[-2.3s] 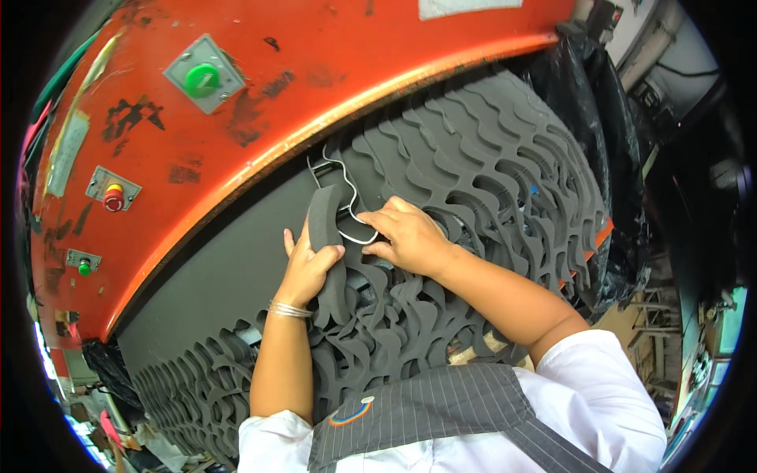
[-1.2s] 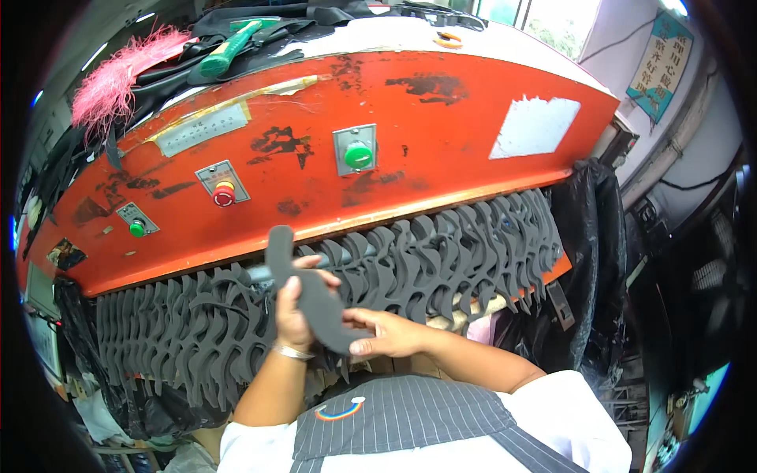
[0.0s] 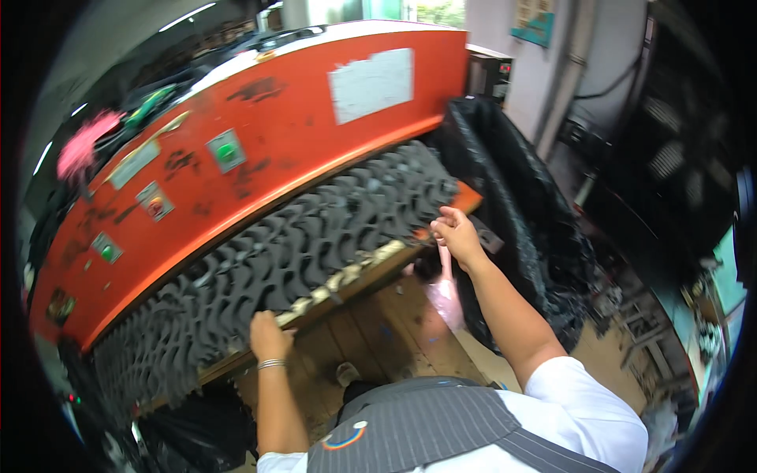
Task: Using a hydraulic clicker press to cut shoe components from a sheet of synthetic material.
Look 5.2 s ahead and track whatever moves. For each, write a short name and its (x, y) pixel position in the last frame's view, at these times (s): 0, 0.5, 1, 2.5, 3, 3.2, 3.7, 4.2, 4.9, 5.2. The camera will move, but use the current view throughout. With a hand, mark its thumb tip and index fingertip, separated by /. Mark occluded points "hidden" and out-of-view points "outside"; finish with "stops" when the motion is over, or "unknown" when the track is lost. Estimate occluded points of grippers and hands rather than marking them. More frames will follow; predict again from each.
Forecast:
curved steel cutting die: hidden (275, 205) (280, 200) (252, 206) (258, 215) (261, 218) hidden hidden hidden hidden
large grey foam sheet: (278, 260) (288, 286) (318, 322) (318, 322) (318, 322) (318, 322) (318, 322) (318, 322) (286, 289) (280, 287)
sliding press table: (319, 298) (307, 335) (362, 315) (362, 315) (362, 315) (362, 315) (362, 315) (362, 315) (289, 338) (287, 348)
wavy grey foam cutouts: hidden hidden hidden (235, 234) (244, 233) (211, 233) (112, 276) (302, 327) (297, 312) (306, 310)
left hand: (290, 332)/(272, 323) (299, 359)/(291, 345) (247, 199)/(260, 203) (242, 233)/(242, 227) (253, 241)/(249, 227) (220, 234)/(219, 227) (126, 275)/(121, 273) (299, 353)/(289, 336) (303, 335)/(286, 330) (312, 331)/(296, 328)
right hand: (429, 223)/(437, 210) (276, 225)/(284, 207) (294, 193)/(293, 188) (267, 240)/(262, 220) (273, 243)/(267, 224) (274, 236)/(272, 212) (229, 176)/(236, 174) (167, 59)/(136, 129) unknown

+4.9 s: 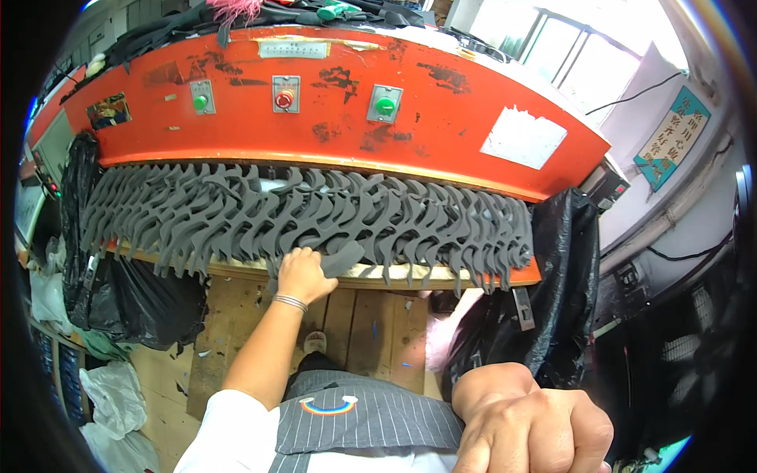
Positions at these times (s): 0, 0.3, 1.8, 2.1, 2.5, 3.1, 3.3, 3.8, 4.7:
curved steel cutting die: hidden hidden (448, 238) (494, 320) (477, 287) (340, 139) (341, 145) (344, 147) hidden
large grey foam sheet: (313, 219) (314, 214) (315, 236) stops
sliding press table: (313, 274) (303, 279) (369, 220) stops
wavy grey foam cutouts: (338, 260) (347, 264) (452, 202) (515, 204) hidden hidden hidden hidden hidden
left hand: (330, 281)/(316, 266) (340, 283)/(325, 270) (431, 209)/(447, 196) (530, 196)/(525, 203) (487, 169)/(481, 157) (308, 150)/(308, 137) (318, 156)/(321, 146) (329, 165)/(330, 150) (216, 137)/(213, 147)
right hand: outside (572, 466)/outside (420, 262)/(431, 246) (468, 320)/(473, 322) (453, 294)/(465, 294) (318, 169)/(333, 156) (324, 184)/(341, 156) (329, 188)/(343, 158) (383, 140)/(390, 139)

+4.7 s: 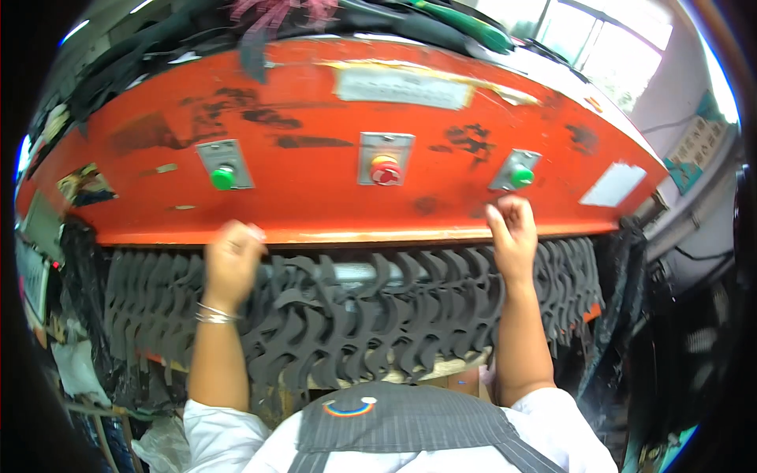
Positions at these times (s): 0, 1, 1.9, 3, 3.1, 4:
curved steel cutting die: hidden hidden (482, 234) (383, 297) (371, 286) (384, 214)
large grey foam sheet: (361, 307) (337, 260) (353, 265) stops
sliding press table: (378, 378) (367, 381) (377, 415) (400, 391) stops
wavy grey foam cutouts: hidden hidden hidden hidden (321, 274) (351, 236)
left hand: (263, 241)/(262, 255) (401, 364)/(399, 358) (419, 405)/(411, 391) (380, 324)/(366, 284) (319, 302)/(304, 263) (364, 247)/(361, 224)
right hand: (491, 214)/(498, 211) (460, 360)/(472, 338) (477, 253)/(485, 234) (392, 363)/(390, 335) (391, 343)/(395, 317) (384, 264)/(394, 236)

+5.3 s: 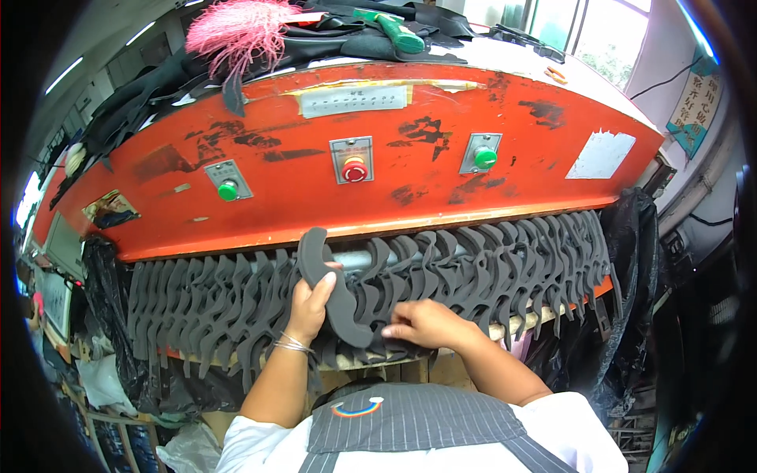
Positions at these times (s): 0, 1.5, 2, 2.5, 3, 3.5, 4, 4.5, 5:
curved steel cutting die: hidden hidden (412, 206) (388, 252) (394, 210) (393, 217) (399, 229) (399, 229) hidden
large grey foam sheet: (378, 290) (391, 244) (391, 274) stops
sliding press table: (396, 355) (434, 326) (418, 352) stops
wavy grey foam cutouts: hidden hidden hidden hidden (322, 222) (364, 240) (335, 221) (246, 199) (352, 327)
left hand: (324, 274)/(331, 266) (343, 351)/(327, 338) (359, 379)/(359, 353) (401, 237)/(402, 230) (338, 225)/(335, 220) (375, 238)/(374, 220) (344, 214)/(343, 205) (254, 200)/(247, 194) (337, 306)/(356, 296)
right hand: (390, 330)/(401, 319) (496, 268)/(499, 258) (397, 233)/(412, 223) (410, 293)/(407, 264) (383, 242)/(395, 234) (391, 253)/(399, 226) (397, 246)/(409, 216) (463, 177)/(468, 179) (356, 374)/(357, 351)

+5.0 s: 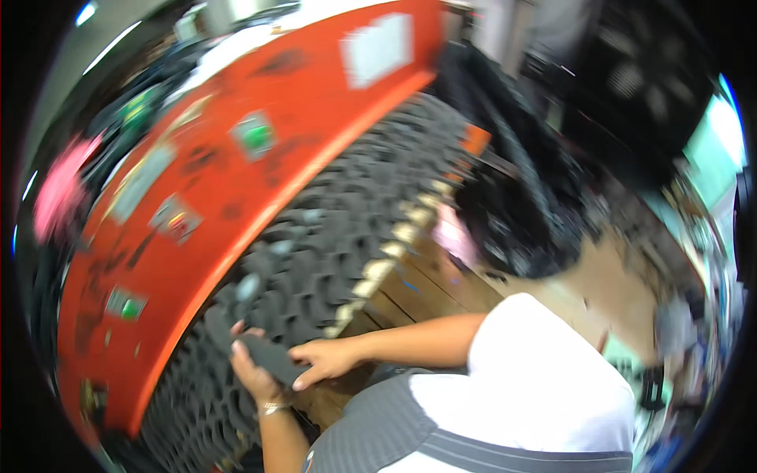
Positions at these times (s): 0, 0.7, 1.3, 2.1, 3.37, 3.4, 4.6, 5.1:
curved steel cutting die: hidden hidden hidden (267, 213) (239, 238) (238, 239) hidden hidden
large grey foam sheet: (290, 266) (290, 266) (301, 234) (313, 296) (313, 296) (313, 296) (313, 296) (283, 312)
sliding press table: (349, 310) (349, 310) (361, 278) (350, 328) (350, 328) (350, 328) (350, 328) (307, 389)
wavy grey foam cutouts: (263, 352) (523, 245) hidden hidden hidden hidden hidden hidden
wavy grey foam cutouts: hidden hidden hidden hidden (218, 262) (217, 262) (200, 405) (246, 422)
left hand: (232, 344)/(245, 324) (301, 372)/(280, 372) (293, 389)/(275, 384) (185, 270)/(198, 261) (222, 268)/(214, 246) (221, 267)/(213, 245) (212, 418)/(203, 411) (261, 435)/(243, 430)
right hand: (301, 391)/(295, 371) (509, 268)/(513, 264) (372, 182)/(373, 172) (245, 208)/(251, 205) (235, 263)/(223, 232) (236, 263)/(223, 232) (282, 398)/(273, 381) (307, 415)/(289, 404)

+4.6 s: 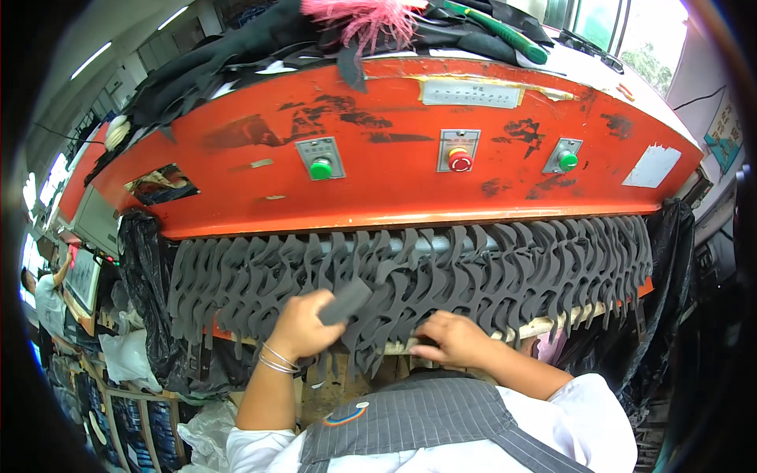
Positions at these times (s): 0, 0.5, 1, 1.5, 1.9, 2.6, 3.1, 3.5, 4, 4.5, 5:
curved steel cutting die: hidden hidden hidden (456, 193) (464, 179) (382, 221) (417, 184) (429, 186) (433, 184) (440, 203) hidden
large grey foam sheet: (414, 284) (403, 262) (421, 261) (439, 255) (446, 243) stops
sliding press table: (414, 346) (396, 355) (436, 340) (433, 322) (443, 313) stops
wavy grey foam cutouts: (341, 305) (349, 338) (353, 327) (362, 314) (380, 213) (363, 239) (351, 191) (408, 209) (407, 213) (348, 166) (388, 240)
left hand: (344, 324)/(337, 312) (353, 358)/(334, 340) (357, 343)/(336, 328) (364, 330)/(354, 318) (381, 197)/(387, 191) (382, 238)/(381, 226) (361, 201)/(360, 195) (411, 207)/(414, 200) (410, 214)/(415, 203) (369, 173)/(361, 156) (392, 241)/(399, 227)
right hand: (420, 348)/(425, 331) (399, 365)/(399, 350) (401, 338)/(402, 332) (427, 214)/(441, 211) (468, 189)/(470, 190) (389, 266)/(390, 254) (411, 221)/(419, 217) (423, 223)/(433, 205) (424, 229)/(430, 207) (560, 136)/(580, 130) (444, 269)/(439, 238)

